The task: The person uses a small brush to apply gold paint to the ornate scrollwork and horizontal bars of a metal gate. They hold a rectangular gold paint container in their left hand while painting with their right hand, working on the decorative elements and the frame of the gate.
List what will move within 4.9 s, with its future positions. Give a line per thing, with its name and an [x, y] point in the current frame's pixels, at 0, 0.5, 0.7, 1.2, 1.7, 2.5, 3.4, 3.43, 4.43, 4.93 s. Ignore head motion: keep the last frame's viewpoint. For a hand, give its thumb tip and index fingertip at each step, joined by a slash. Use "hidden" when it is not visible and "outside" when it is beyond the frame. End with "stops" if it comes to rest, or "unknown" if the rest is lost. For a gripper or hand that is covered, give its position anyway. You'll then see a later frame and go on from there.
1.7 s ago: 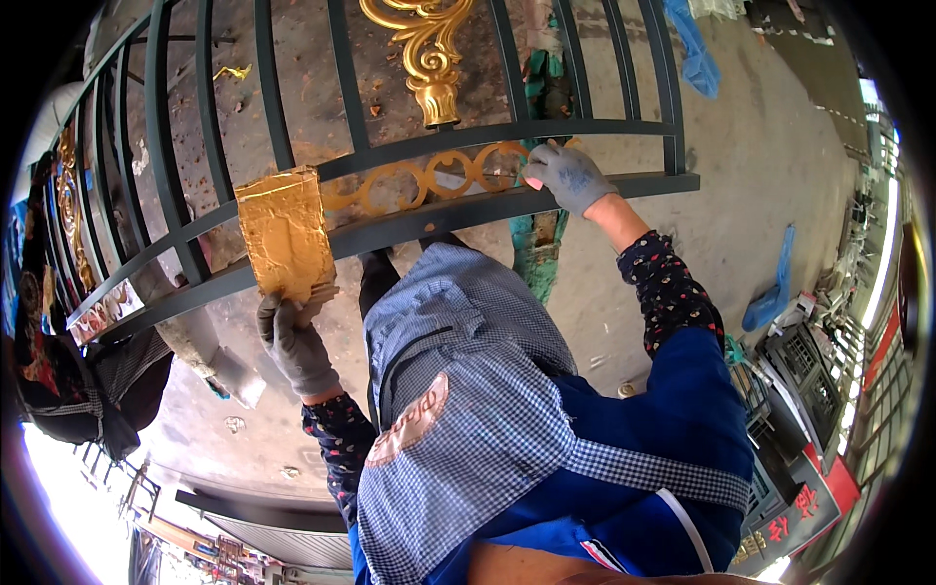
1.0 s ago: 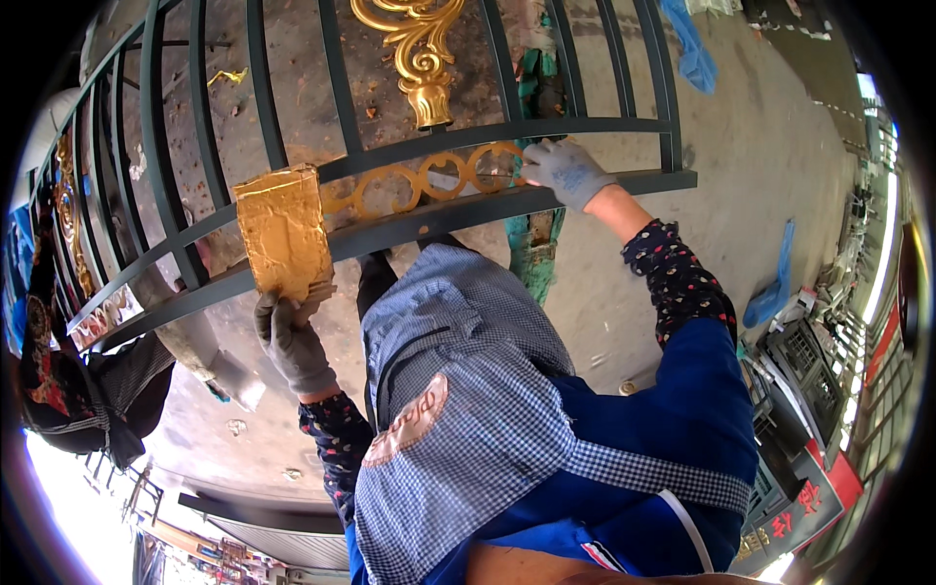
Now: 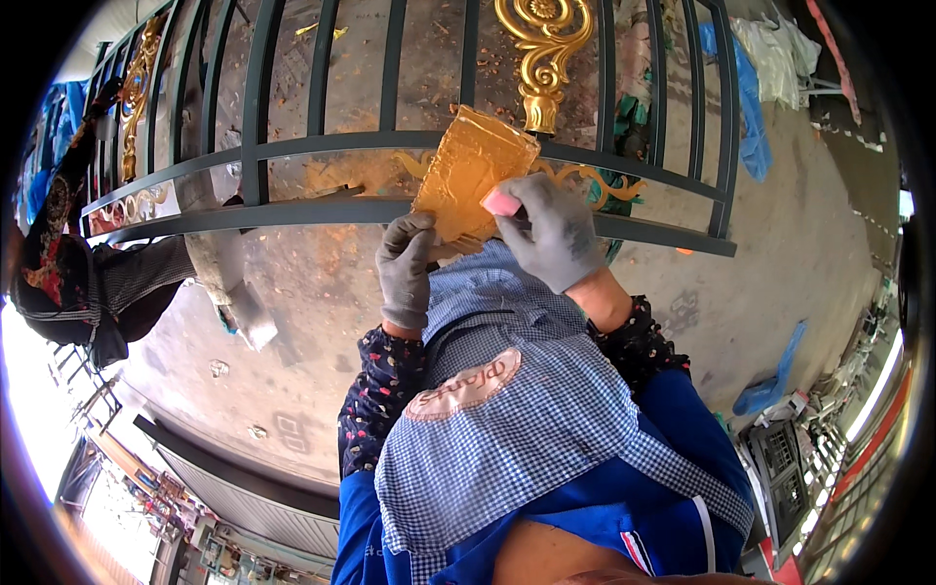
gold paint-covered cardboard palette: [472, 178] [442, 182] [395, 187] [342, 200] [323, 213] [289, 221] [343, 232] [357, 229] [580, 361] [605, 378]
small pink sponge: [500, 202] [523, 220] [589, 193] [560, 192] [510, 169] [466, 192] [507, 151] [508, 157] [575, 415] [617, 427]
left hand: [427, 233]/[428, 222] [403, 238]/[402, 227] [366, 246]/[365, 235] [325, 265]/[321, 253] [314, 276]/[308, 265] [280, 281]/[274, 271] [328, 294]/[322, 284] [338, 291]/[333, 282] [526, 385]/[531, 379] [564, 409]/[567, 401]
right hand: [507, 215]/[511, 191] [527, 230]/[531, 212] [585, 200]/[594, 189] [566, 195]/[566, 182] [511, 176]/[520, 166] [476, 193]/[467, 187] [514, 165]/[511, 147] [513, 172]/[512, 150] [572, 421]/[580, 416] [618, 430]/[627, 427]

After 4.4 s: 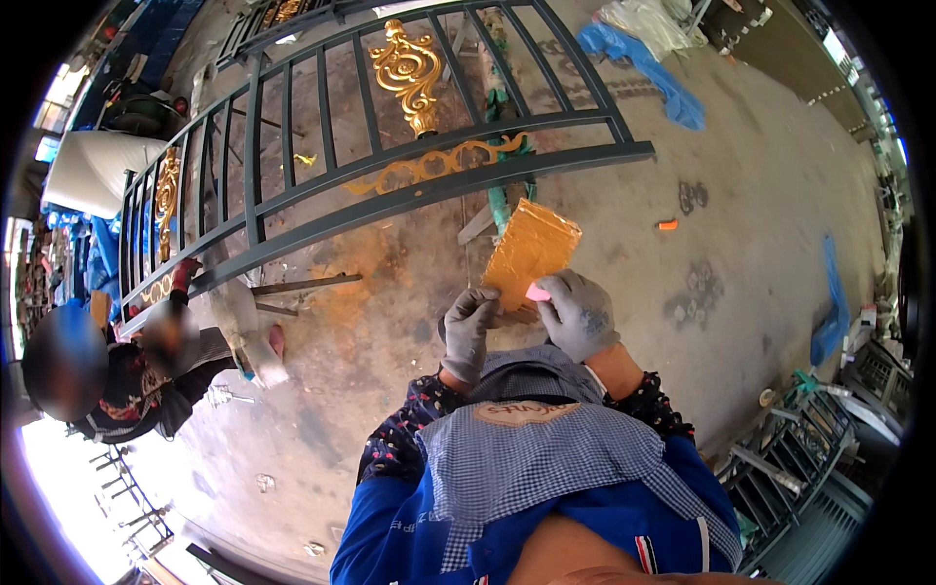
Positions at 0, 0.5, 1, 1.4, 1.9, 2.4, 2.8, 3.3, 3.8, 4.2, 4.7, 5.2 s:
gold paint-covered cardboard palette: [528, 256] [567, 266] [527, 187] [476, 175] [450, 244] [448, 260] [438, 263] [437, 261] [433, 258] [429, 263] [419, 261] [417, 262]
small pink sponge: [538, 291] [596, 291] [546, 188] [507, 138] [408, 138] [426, 137] [420, 139] [440, 137] [418, 120] [403, 124] [395, 124] [406, 153]
left hand: [492, 302]/[495, 296] [546, 318]/[545, 308] [521, 240]/[519, 235] [478, 225]/[475, 220] [485, 277]/[475, 275] [485, 291]/[474, 291] [473, 295]/[464, 294] [471, 292]/[461, 291] [469, 289]/[458, 289] [464, 294]/[455, 294] [454, 290]/[444, 291] [452, 293]/[442, 293]
right hand: [542, 303]/[542, 287] [604, 298]/[605, 283] [556, 198]/[547, 178] [516, 139]/[504, 127] [412, 134]/[403, 136] [425, 130]/[422, 136] [424, 131]/[417, 137] [444, 131]/[435, 136] [419, 120]/[416, 121] [410, 121]/[404, 122] [396, 127]/[394, 127] [407, 148]/[402, 151]

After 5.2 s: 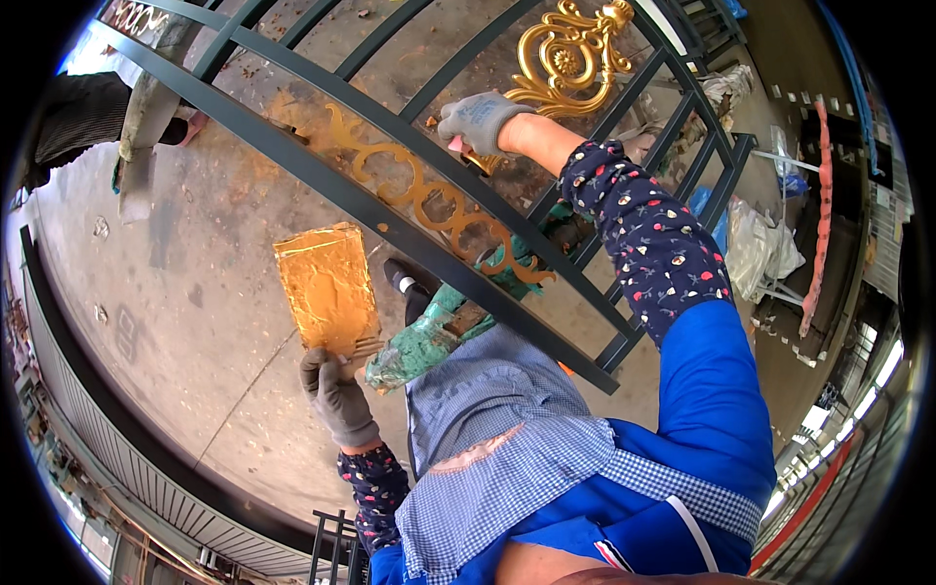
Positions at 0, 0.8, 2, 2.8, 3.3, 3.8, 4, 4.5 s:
gold paint-covered cardboard palette: [328, 291] [345, 281] [353, 273] [359, 270] [351, 273] [352, 270] [352, 272] [364, 268]
small pink sponge: [456, 143] [498, 177] [554, 108] [547, 27] [567, 26] [546, 17] [572, 19] [575, 37]
left hand: [325, 364]/[318, 353] [339, 356]/[330, 344] [346, 349]/[338, 337] [353, 347]/[343, 333] [349, 347]/[339, 333] [350, 346]/[339, 331] [349, 348]/[339, 334] [358, 342]/[349, 331]
right hand: [464, 140]/[456, 135] [509, 184]/[499, 178] [559, 110]/[560, 107] [548, 27]/[552, 20] [564, 22]/[562, 19] [557, 16]/[554, 9] [571, 13]/[570, 10] [579, 30]/[582, 27]

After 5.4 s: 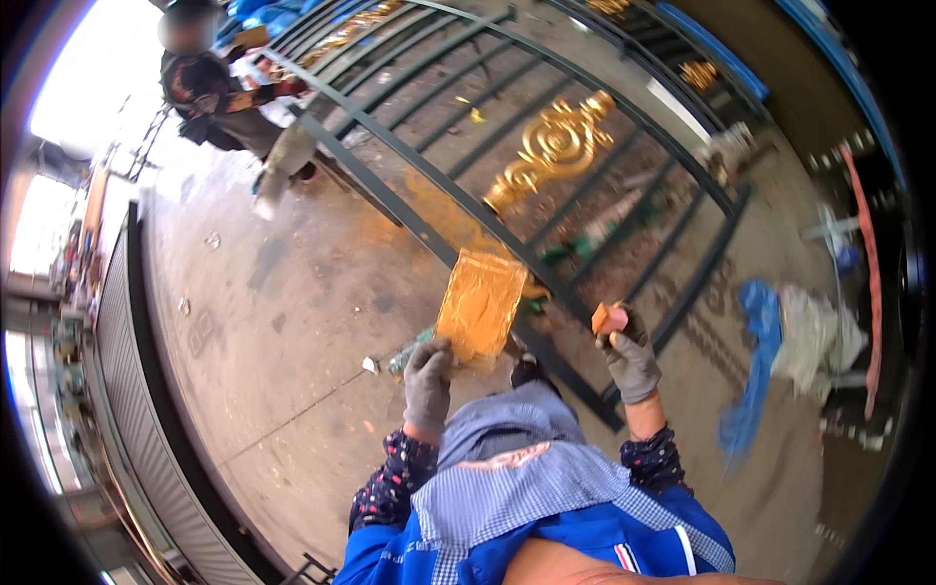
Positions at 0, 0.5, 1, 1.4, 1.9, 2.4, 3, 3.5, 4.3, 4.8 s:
gold paint-covered cardboard palette: [480, 306] [576, 400] [707, 427] [770, 380] [820, 257] [799, 161] [738, 84] [700, 58] outside outside
small pink sponge: [608, 319] [642, 472] [745, 505] [805, 435] [851, 336] [839, 194] [780, 85] [731, 41] outside outside
left hand: [444, 356]/[445, 345] [523, 423]/[529, 414] [669, 448]/[672, 438] [744, 403]/[747, 394] [807, 269]/[805, 257] [802, 173]/[792, 161] [755, 101]/[736, 92] [724, 69]/[707, 68] outside outside
right hand: [617, 336]/[620, 306] [642, 487]/[657, 461] [744, 514]/[753, 497] [804, 446]/[808, 429] [854, 341]/[852, 331] [844, 198]/[838, 190] [787, 89]/[775, 82] [737, 42]/[723, 38] outside outside

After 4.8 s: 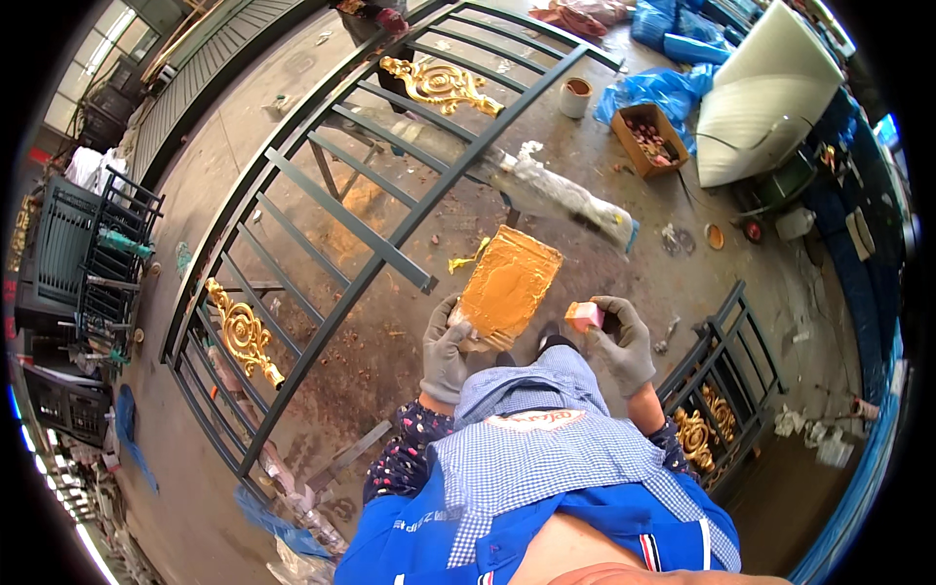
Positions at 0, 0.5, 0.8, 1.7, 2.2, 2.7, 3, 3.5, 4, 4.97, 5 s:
gold paint-covered cardboard palette: [507, 285] [455, 172] [448, 143] [445, 111] [436, 127] [397, 155] [388, 162] [383, 167] [379, 167] stops
small pink sponge: [584, 314] [519, 157] [516, 126] [450, 90] [435, 119] [465, 109] [452, 120] [460, 128] [455, 123] [438, 115] [441, 120]
left hand: [467, 324]/[465, 299] [440, 200]/[427, 193] [443, 164]/[430, 164] [428, 128]/[430, 134] [420, 146]/[420, 148] [387, 169]/[387, 172] [380, 177]/[379, 180] [374, 182]/[373, 186] [369, 181]/[370, 186] stops
right hand: [588, 332]/[592, 303] [533, 164]/[520, 146] [527, 129]/[517, 118] [454, 94]/[451, 86] [445, 120]/[438, 112] [466, 111]/[466, 106] [458, 120]/[453, 118] [464, 124]/[461, 123] [458, 121]/[460, 119] [444, 113]/[444, 111] [444, 116]/[445, 114]

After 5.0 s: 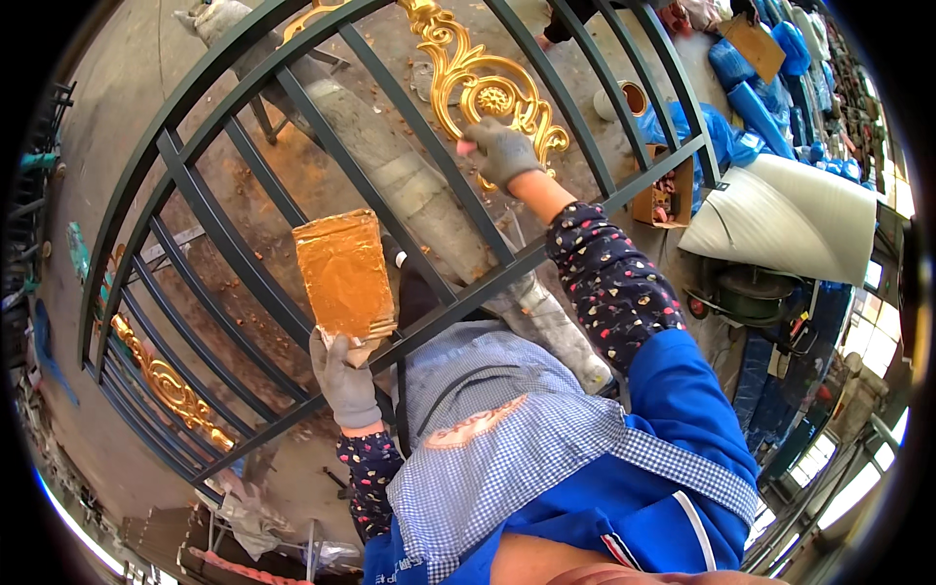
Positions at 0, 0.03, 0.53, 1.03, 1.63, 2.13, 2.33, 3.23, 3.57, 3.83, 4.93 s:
gold paint-covered cardboard palette: [344, 278] [342, 278] [326, 284] [323, 284] [323, 282] [334, 278] [326, 283] [341, 273] [421, 242] [465, 239] [408, 266]
small pink sponge: [465, 146] [468, 157] [464, 137] [478, 105] [501, 96] [462, 43] [446, 34] [487, 105] [461, 244] [469, 280] [545, 145]
left hand: [335, 339]/[331, 315] [335, 339]/[329, 315] [324, 344]/[315, 320] [321, 344]/[313, 323] [320, 344]/[313, 322] [326, 337]/[322, 316] [320, 341]/[315, 320] [335, 333]/[328, 311] [397, 298]/[392, 274] [433, 293]/[429, 269] [387, 318]/[385, 299]
right hand: [477, 150]/[479, 142] [476, 155]/[478, 147] [471, 132]/[470, 127] [487, 106]/[488, 99] [503, 101]/[504, 93] [467, 44]/[464, 37] [456, 30]/[448, 27] [486, 109]/[487, 94] [467, 254]/[467, 234] [484, 285]/[477, 268] [544, 154]/[541, 149]

